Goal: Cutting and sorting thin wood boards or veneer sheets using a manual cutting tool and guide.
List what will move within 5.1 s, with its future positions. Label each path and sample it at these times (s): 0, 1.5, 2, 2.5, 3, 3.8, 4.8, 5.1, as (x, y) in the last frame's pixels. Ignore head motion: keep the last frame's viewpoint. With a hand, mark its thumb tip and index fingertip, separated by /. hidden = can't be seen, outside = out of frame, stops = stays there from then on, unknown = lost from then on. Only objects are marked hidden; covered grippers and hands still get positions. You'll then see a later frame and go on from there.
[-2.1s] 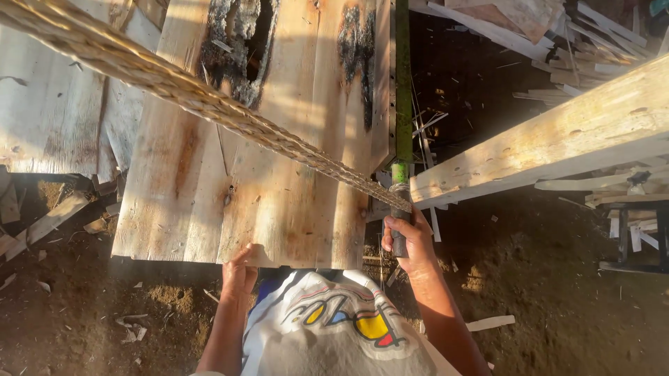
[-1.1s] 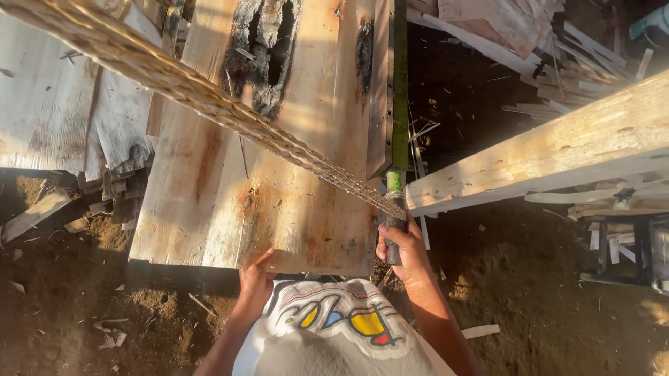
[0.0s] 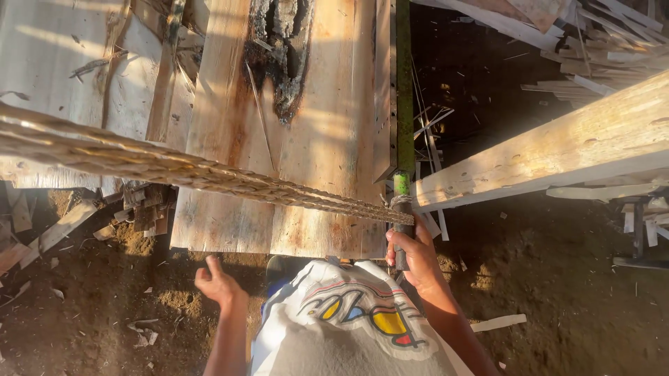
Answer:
veneer sheet stack with dark knot hole: (284, 131) (279, 141) (284, 136) (278, 142) (280, 142) (292, 112) (282, 114) (277, 110)
green cutter blade lever with handle: (402, 125) (407, 125) (399, 139) (393, 144) (391, 144) (402, 145) (398, 144) (384, 145)
left hand: (208, 256)/(203, 267) (189, 196)/(180, 205) (193, 186)/(186, 197) (191, 192)/(183, 202) (302, 261)/(302, 265) (314, 186)/(320, 192) (318, 186)/(309, 196) (312, 184)/(305, 192)
right hand: (390, 232)/(394, 213) (397, 237)/(401, 213) (384, 243)/(393, 226) (380, 242)/(390, 225) (377, 243)/(387, 231) (384, 245)/(395, 235) (383, 241)/(390, 230) (368, 240)/(377, 226)

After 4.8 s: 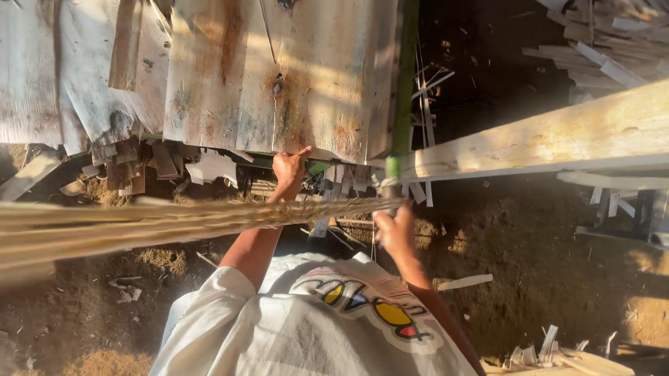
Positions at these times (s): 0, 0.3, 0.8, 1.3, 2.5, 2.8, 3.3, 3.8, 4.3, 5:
veneer sheet stack with dark knot hole: (274, 68) (268, 63) (266, 67) (267, 68) (274, 100) (283, 75) (279, 45) (278, 53) (283, 83) (290, 75)
green cutter blade lever with handle: (400, 110) (384, 111) (400, 105) (401, 107) (409, 95) (409, 99) (402, 107) (404, 103) (405, 113) (399, 114)
left hand: (310, 151)/(300, 162) (304, 149)/(297, 157) (292, 173)/(289, 181) (273, 175)/(277, 174) (264, 228)/(270, 228) (275, 187)/(280, 188) (261, 166)/(268, 169) (270, 172)/(275, 173) (280, 176)/(285, 176) (294, 161)/(298, 164)
right hand: (378, 212)/(385, 201) (361, 210)/(371, 195) (369, 206)/(378, 191) (373, 206)/(378, 190) (384, 214)/(389, 187) (381, 216)/(385, 192) (374, 218)/(382, 187) (375, 220)/(384, 185) (381, 222)/(389, 198) (374, 216)/(384, 201)

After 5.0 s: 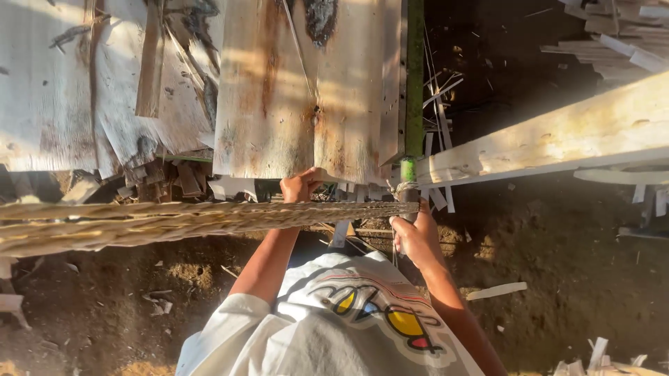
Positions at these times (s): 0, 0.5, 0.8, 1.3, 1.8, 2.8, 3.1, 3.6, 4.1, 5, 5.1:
veneer sheet stack with dark knot hole: (303, 84) (308, 55) (302, 38) (295, 56) (304, 69) (309, 72) (305, 113) (314, 113) (311, 108) (320, 112) (322, 112)
green cutter blade lever with handle: (413, 113) (403, 115) (405, 112) (411, 106) (399, 112) (437, 97) (436, 95) (438, 99) (437, 98) (440, 101) (442, 102)
left hand: (312, 167)/(316, 170) (309, 152)/(309, 154) (303, 151)/(301, 154) (303, 153)/(302, 156) (311, 161)/(311, 163) (284, 177)/(290, 178) (289, 240)/(282, 233) (305, 241)/(300, 231) (224, 213)/(217, 213) (261, 179)/(258, 169) (260, 177)/(257, 164)
right hand: (392, 218)/(403, 202) (385, 210)/(399, 198) (383, 209)/(399, 196) (391, 212)/(404, 192) (380, 222)/(395, 210) (418, 218)/(422, 191) (420, 221)/(425, 194) (422, 220)/(426, 199) (419, 217)/(424, 190) (426, 220)/(430, 194) (426, 219)/(430, 193)

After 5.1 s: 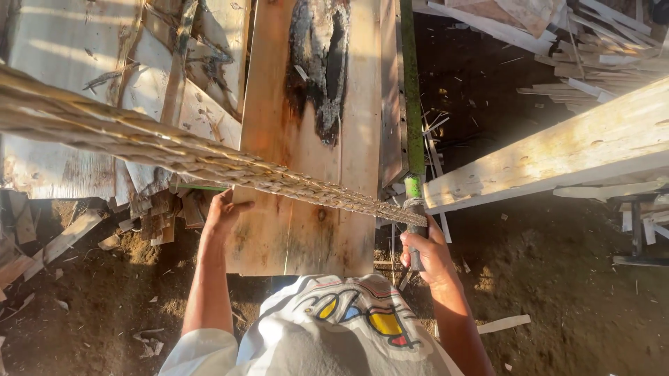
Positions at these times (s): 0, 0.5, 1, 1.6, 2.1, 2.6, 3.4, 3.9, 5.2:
veneer sheet stack with dark knot hole: (309, 141) (302, 142) (273, 125) (270, 115) (264, 117) (268, 118) (291, 106) (304, 124) (285, 79)
green cutter blade lever with handle: (413, 131) (404, 133) (394, 138) (396, 140) (392, 146) (393, 148) (384, 150) (398, 149) (391, 158)
left hand: (251, 201)/(249, 190) (236, 215)/(234, 207) (216, 199)/(217, 194) (223, 200)/(221, 193) (216, 203)/(212, 196) (219, 193)/(214, 184) (229, 219)/(228, 218) (236, 204)/(232, 199) (225, 181)/(221, 176)
right hand: (404, 236)/(407, 212) (393, 238)/(397, 211) (371, 247)/(380, 213) (373, 250)/(386, 212) (377, 257)/(388, 225) (373, 254)/(385, 223) (365, 248)/(378, 232) (382, 256)/(391, 232) (372, 257)/(387, 236)

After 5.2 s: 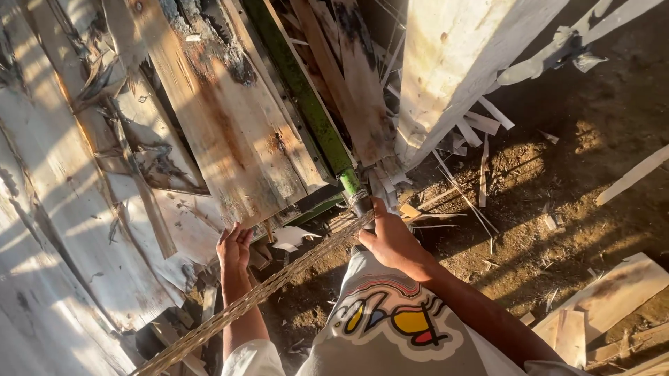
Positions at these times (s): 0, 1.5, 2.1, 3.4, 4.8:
veneer sheet stack with dark knot hole: (225, 110) (247, 149) (258, 150) (287, 170) (249, 153)
green cutter blade lever with handle: (324, 131) (300, 118) (302, 121) (307, 124) (312, 129)
left hand: (235, 224)/(233, 221) (233, 239)/(237, 229) (236, 218)/(240, 204) (298, 278)/(297, 271) (271, 274)/(254, 257)
right hand: (361, 231)/(368, 202) (352, 224)/(359, 210) (355, 231)/(355, 201) (362, 232)/(360, 198) (350, 242)/(350, 201)

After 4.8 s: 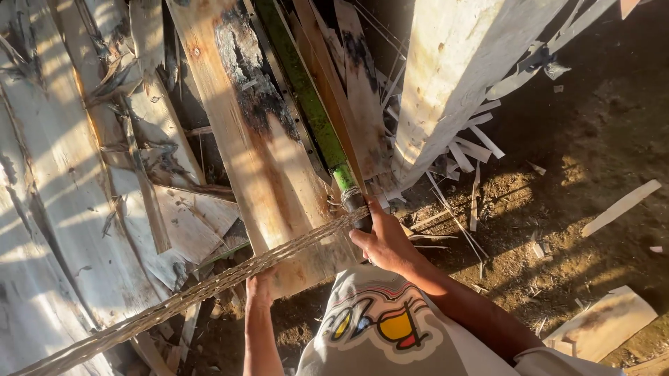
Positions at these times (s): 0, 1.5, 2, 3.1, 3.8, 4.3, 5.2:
veneer sheet stack with dark knot hole: (263, 151) (286, 150) (274, 138) (282, 139) (254, 164) (243, 171) (241, 159)
green cutter blade lever with handle: (322, 125) (344, 132) (340, 135) (355, 148) (345, 138) (357, 169) (357, 169)
bunch of cut veneer strips: (361, 104) (361, 104) (361, 104) (361, 104) (361, 104) (372, 135) (364, 109)
left hand: (278, 267)/(263, 252) (294, 247)/(289, 237) (285, 224)/(276, 210) (284, 216)/(278, 202) (259, 243)/(248, 227) (296, 191)/(269, 181) (306, 182)/(274, 180)
right hand: (353, 233)/(355, 196) (372, 227)/(382, 210) (369, 231)/(374, 204) (381, 236)/(389, 217) (374, 229)/(378, 206) (394, 204)/(415, 191) (379, 189)/(378, 194)

